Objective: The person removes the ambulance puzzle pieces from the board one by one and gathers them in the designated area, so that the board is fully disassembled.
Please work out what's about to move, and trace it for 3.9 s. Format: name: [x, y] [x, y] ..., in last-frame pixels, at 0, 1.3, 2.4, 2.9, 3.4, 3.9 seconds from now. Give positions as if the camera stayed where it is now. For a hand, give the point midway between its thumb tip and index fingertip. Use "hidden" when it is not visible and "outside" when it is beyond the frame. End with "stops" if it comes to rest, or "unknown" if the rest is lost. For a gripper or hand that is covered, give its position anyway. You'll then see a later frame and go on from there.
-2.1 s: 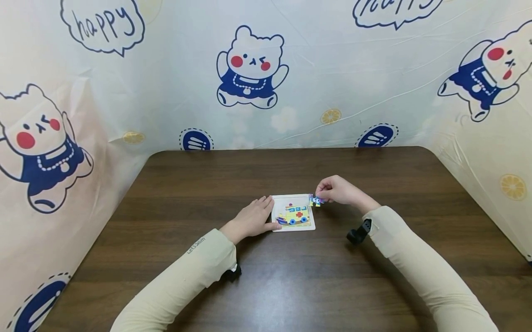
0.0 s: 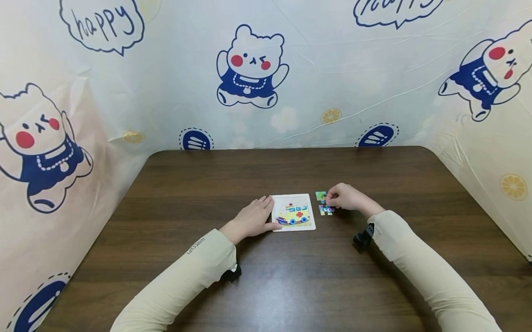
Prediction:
right hand: [321, 205] [304, 200] [286, 209] stops

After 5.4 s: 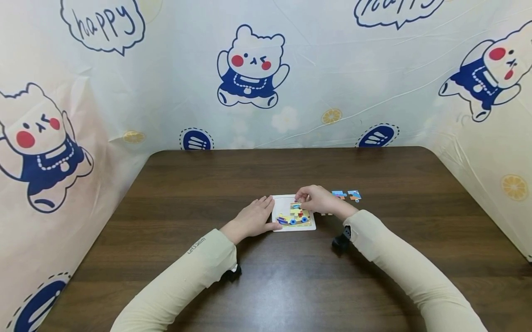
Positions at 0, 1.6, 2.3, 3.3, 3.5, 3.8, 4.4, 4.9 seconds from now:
yellow puzzle piece with blue window: [296, 207] [333, 204] [343, 211] stops
right hand: [290, 204] [328, 198] [337, 205] [337, 205] [335, 203] [331, 200] [319, 197] [306, 199]

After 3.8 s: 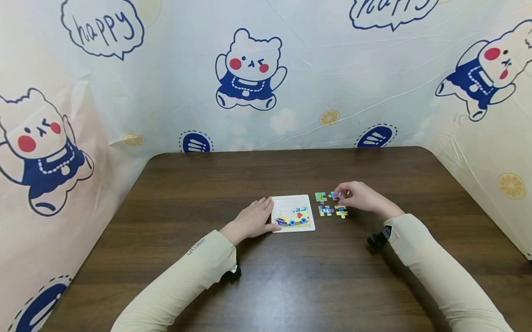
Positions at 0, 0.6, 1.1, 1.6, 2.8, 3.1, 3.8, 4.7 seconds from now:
puzzle piece with red cross: [301, 213] [301, 213] [301, 213] [301, 213] [302, 211] [301, 211] [301, 211] [310, 205]
right hand: [330, 200] [317, 197] [305, 200] [297, 208] [292, 213] [292, 213] [294, 212] [303, 206]

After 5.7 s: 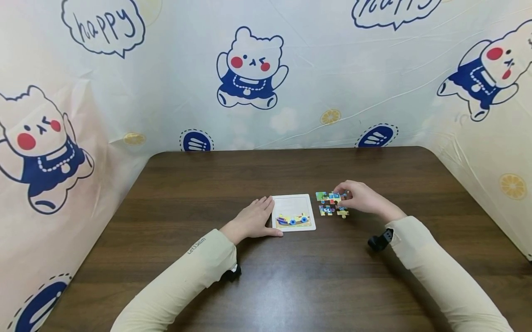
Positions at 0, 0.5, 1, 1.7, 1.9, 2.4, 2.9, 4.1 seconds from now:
puzzle piece with red cross: [335, 198] [348, 200] [357, 207] stops
right hand: [330, 200] [343, 201] [352, 207] [354, 211] [354, 210] [354, 210] [350, 204] [309, 205]

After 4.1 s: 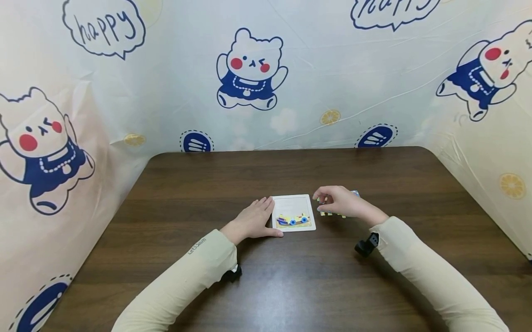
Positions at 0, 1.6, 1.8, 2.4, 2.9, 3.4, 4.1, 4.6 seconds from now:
right hand: [309, 205] [277, 221] [277, 221] [278, 221] [278, 220] stops

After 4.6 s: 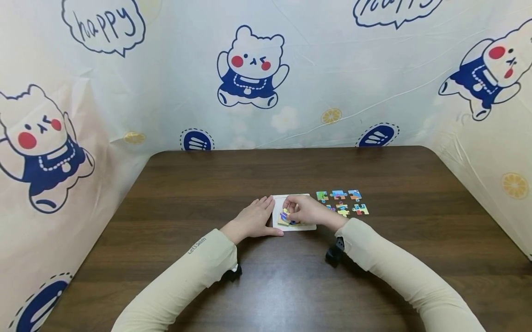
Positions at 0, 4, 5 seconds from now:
yellow corner puzzle piece with blue bumper: [285, 218] [332, 228] [332, 228]
right hand: [278, 215] [319, 217] [298, 217]

